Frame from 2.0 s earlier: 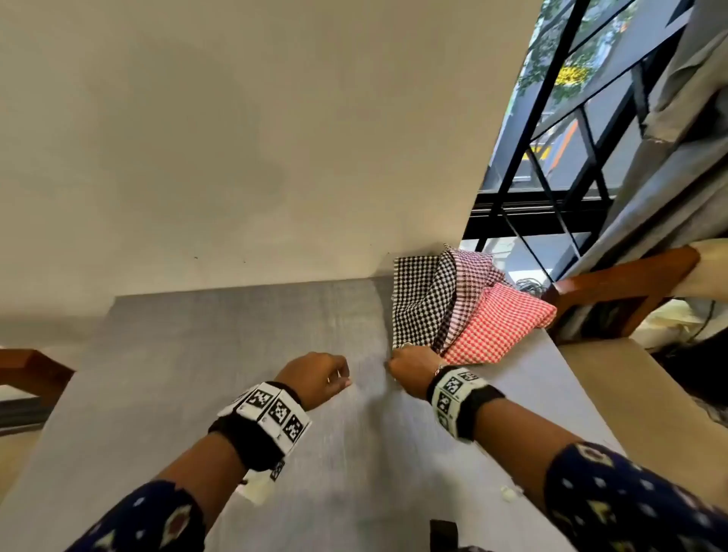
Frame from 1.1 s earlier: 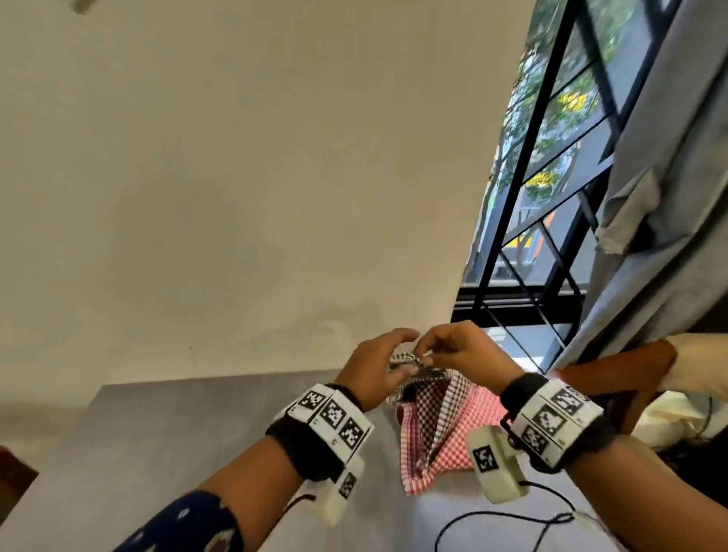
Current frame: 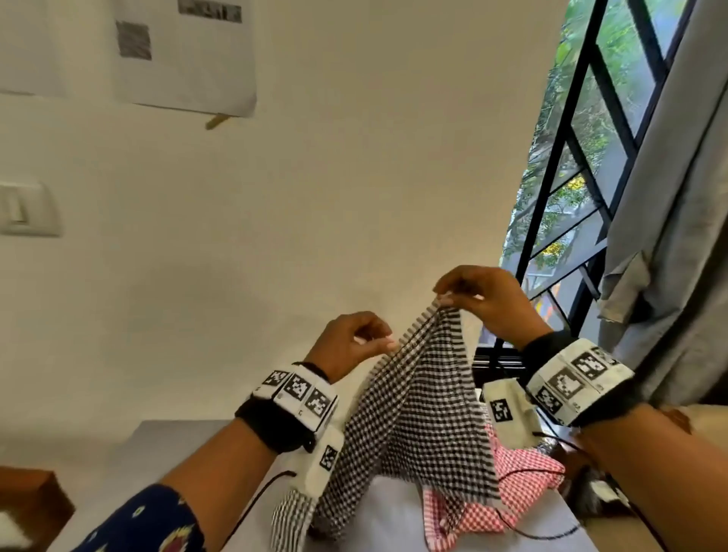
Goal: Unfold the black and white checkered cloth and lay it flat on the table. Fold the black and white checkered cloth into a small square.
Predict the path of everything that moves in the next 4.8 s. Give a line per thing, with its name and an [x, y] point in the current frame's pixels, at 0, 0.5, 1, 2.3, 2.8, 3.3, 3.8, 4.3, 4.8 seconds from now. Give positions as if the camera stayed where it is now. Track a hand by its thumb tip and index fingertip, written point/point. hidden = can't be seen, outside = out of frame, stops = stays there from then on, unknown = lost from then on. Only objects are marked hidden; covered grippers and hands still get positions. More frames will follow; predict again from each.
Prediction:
black and white checkered cloth: [415, 421] [332, 467] [284, 526] outside [264, 469] [244, 530] outside outside outside
left hand: [397, 344]/[392, 337] [344, 327]/[325, 327] [293, 349]/[298, 345] [3, 421]/outside [80, 375]/[77, 371] outside outside outside outside
right hand: [439, 300]/[436, 294] [362, 363]/[355, 364] [280, 401]/[333, 396] [529, 532]/[510, 532] [448, 408]/[436, 400] outside outside outside outside

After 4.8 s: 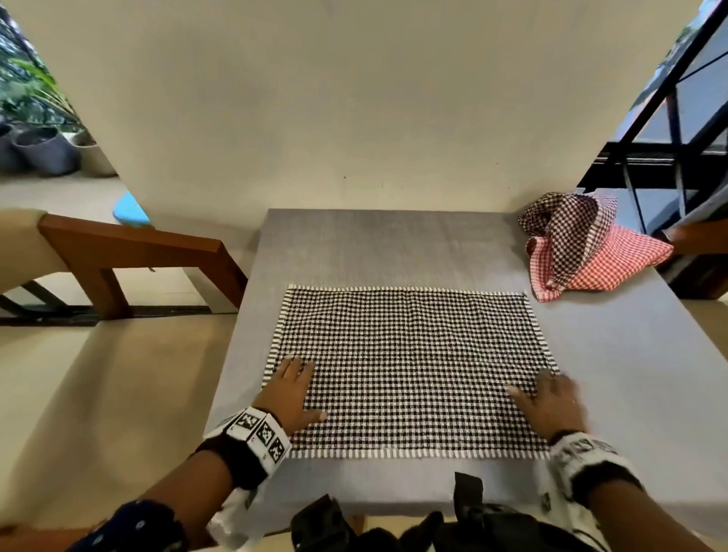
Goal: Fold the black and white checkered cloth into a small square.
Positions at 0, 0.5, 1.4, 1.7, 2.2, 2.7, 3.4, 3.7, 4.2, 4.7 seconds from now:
black and white checkered cloth: [412, 366] [407, 369] [407, 369] [407, 369] [451, 370] [464, 379] [443, 371] [411, 358] [384, 362] [380, 369]
left hand: [325, 412]/[311, 356] [335, 384]/[324, 327] [357, 359]/[345, 303] [400, 368]/[400, 315] [481, 344]/[463, 320] [551, 313]/[574, 318] [465, 276]/[474, 274] [388, 278]/[397, 271] [311, 298]/[328, 287] [302, 313]/[318, 299]
right hand: [508, 389]/[542, 368] [442, 367]/[467, 337] [490, 338]/[512, 310] [573, 418]/[580, 415] [609, 410]/[622, 414] [580, 397]/[576, 392] [512, 410]/[505, 394] [405, 409]/[400, 400] [322, 417]/[309, 414] [309, 432]/[298, 429]

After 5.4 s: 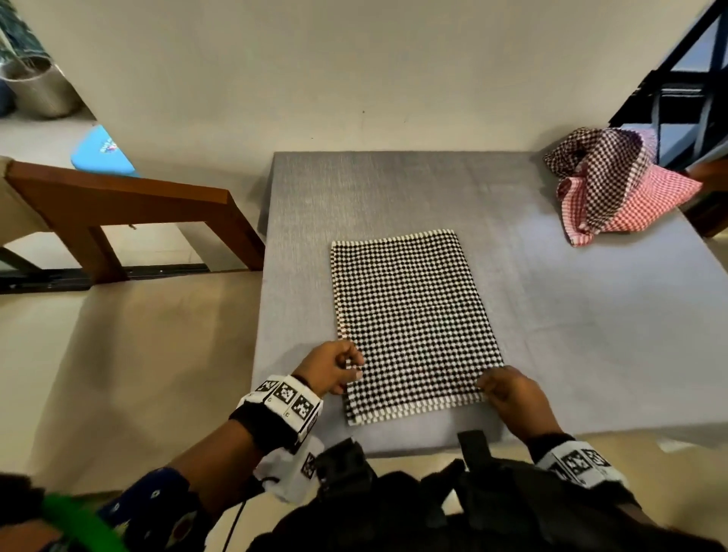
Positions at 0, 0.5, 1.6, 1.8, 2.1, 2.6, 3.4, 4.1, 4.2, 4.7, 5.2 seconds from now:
left hand: [360, 372]/[362, 364] [365, 412]/[368, 401] [348, 452]/[362, 435] [367, 445]/[383, 426] [387, 408]/[394, 397] [382, 428]/[384, 423] [390, 410]/[375, 350] [377, 317]/[360, 285] [365, 292]/[360, 260] [341, 252]/[341, 237] [343, 249]/[340, 243]
right hand: [490, 397]/[481, 390] [507, 398]/[499, 386] [491, 404]/[486, 397] [462, 411]/[451, 401] [448, 410]/[449, 407] [447, 408]/[447, 401] [427, 408]/[427, 359] [454, 315]/[457, 273] [425, 306]/[424, 268] [445, 247]/[440, 231] [449, 239]/[450, 234]

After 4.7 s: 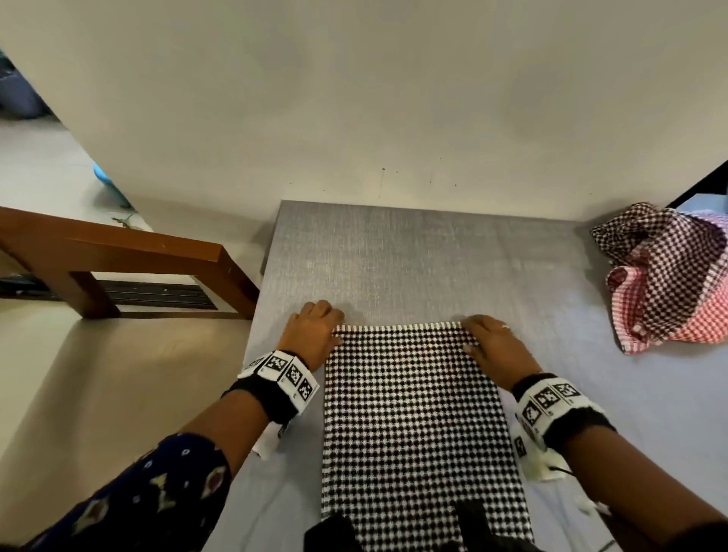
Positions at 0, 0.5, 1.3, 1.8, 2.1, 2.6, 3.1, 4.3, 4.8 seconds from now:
black and white checkered cloth: [415, 432] [418, 427] [423, 465] [421, 492] [419, 489] [420, 490] [416, 484] stops
left hand: [340, 336]/[342, 316] [343, 330]/[340, 321] [349, 395]/[342, 388] [339, 525]/[332, 514] outside outside [382, 529]/[389, 442] outside unknown
right hand: [464, 342]/[461, 319] [471, 330]/[473, 325] [511, 399]/[510, 397] [526, 532]/[523, 539] [527, 549]/[514, 545] outside [434, 474]/[431, 420] unknown

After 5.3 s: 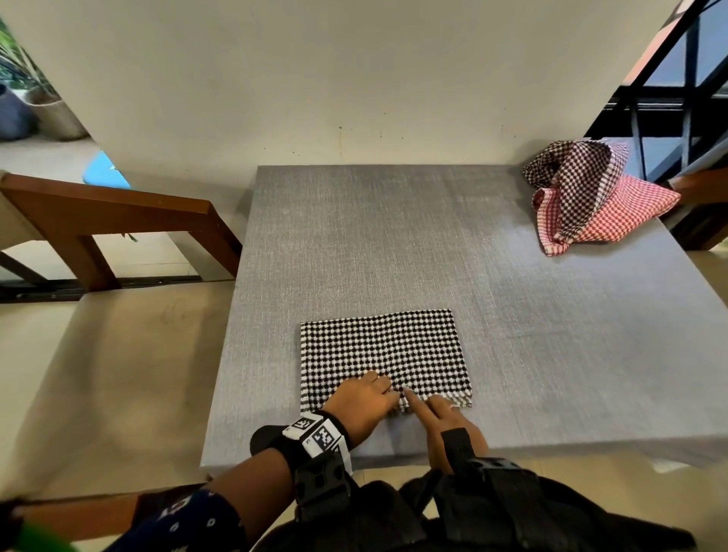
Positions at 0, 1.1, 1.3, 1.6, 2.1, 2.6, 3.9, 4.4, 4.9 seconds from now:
black and white checkered cloth: [384, 359] [395, 356] [369, 358] [349, 356] [349, 356] [347, 358] [349, 361] [303, 329] [280, 267]
left hand: [363, 444]/[374, 427] [371, 365]/[362, 323] [321, 359]/[313, 334] [320, 365]/[324, 348] [325, 351]/[321, 352] [321, 360]/[314, 358] [342, 378]/[340, 338] [300, 312]/[318, 308] [268, 273]/[273, 272]
right hand: [423, 500]/[411, 430] [458, 322]/[451, 325] [412, 325]/[407, 315] [340, 345]/[336, 332] [331, 356]/[321, 338] [364, 372]/[357, 338] [377, 353]/[387, 346] [319, 319]/[299, 317] [318, 261]/[306, 260]

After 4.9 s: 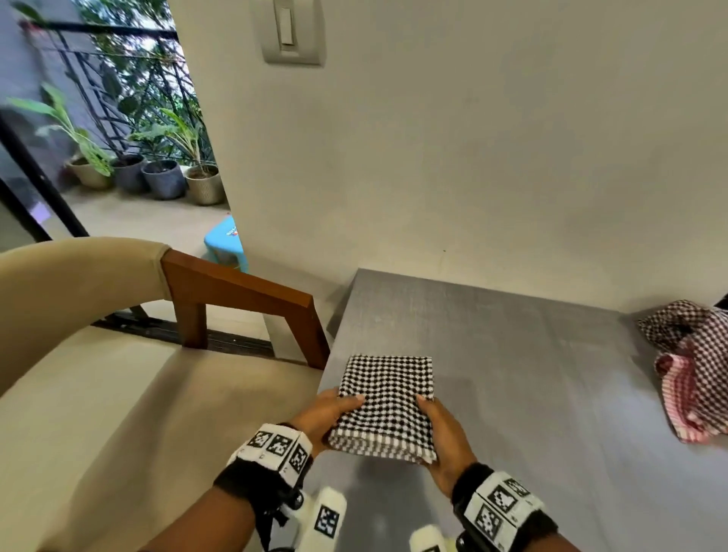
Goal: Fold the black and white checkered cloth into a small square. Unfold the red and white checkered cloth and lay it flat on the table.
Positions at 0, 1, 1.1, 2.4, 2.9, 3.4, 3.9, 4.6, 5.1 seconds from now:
black and white checkered cloth: [386, 406] [382, 297] [382, 297] [373, 292] stops
maroon and white checkered cloth: [696, 347] [696, 347] [696, 347] [696, 347] [718, 345] [725, 344] outside outside outside
left hand: [365, 400]/[366, 395] [355, 309]/[354, 295] [354, 310]/[355, 300] outside/[704, 451] outside/[724, 404] outside outside outside outside
right hand: [416, 397]/[402, 391] [400, 302]/[405, 297] [400, 302]/[403, 298] outside outside outside outside outside outside

